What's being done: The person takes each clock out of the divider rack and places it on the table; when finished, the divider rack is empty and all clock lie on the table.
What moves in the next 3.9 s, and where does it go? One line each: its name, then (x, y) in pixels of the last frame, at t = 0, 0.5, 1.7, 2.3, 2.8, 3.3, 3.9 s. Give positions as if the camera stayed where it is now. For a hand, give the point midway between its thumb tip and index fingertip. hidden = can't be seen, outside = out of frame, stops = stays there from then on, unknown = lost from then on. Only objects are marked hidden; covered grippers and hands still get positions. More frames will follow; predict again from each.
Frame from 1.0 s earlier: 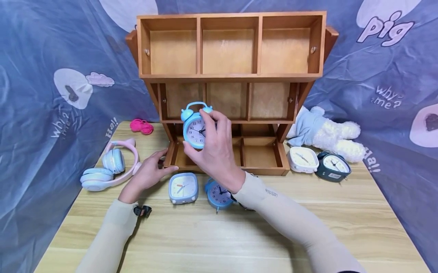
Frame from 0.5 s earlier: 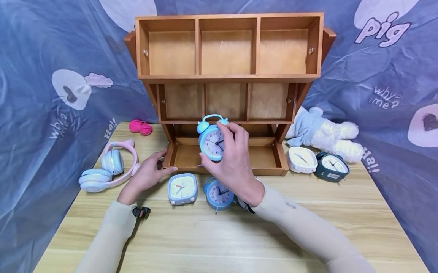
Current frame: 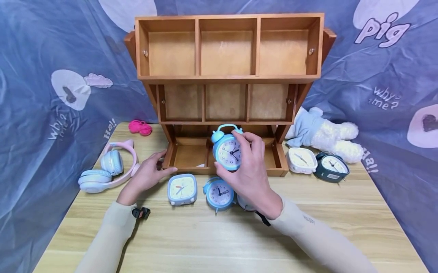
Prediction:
light blue twin-bell alarm clock: (229, 152) (246, 161) (283, 183) (283, 191) (280, 191) stops
right hand: (229, 149) (248, 158) (287, 180) (286, 189) (285, 188) (283, 191) (282, 191)

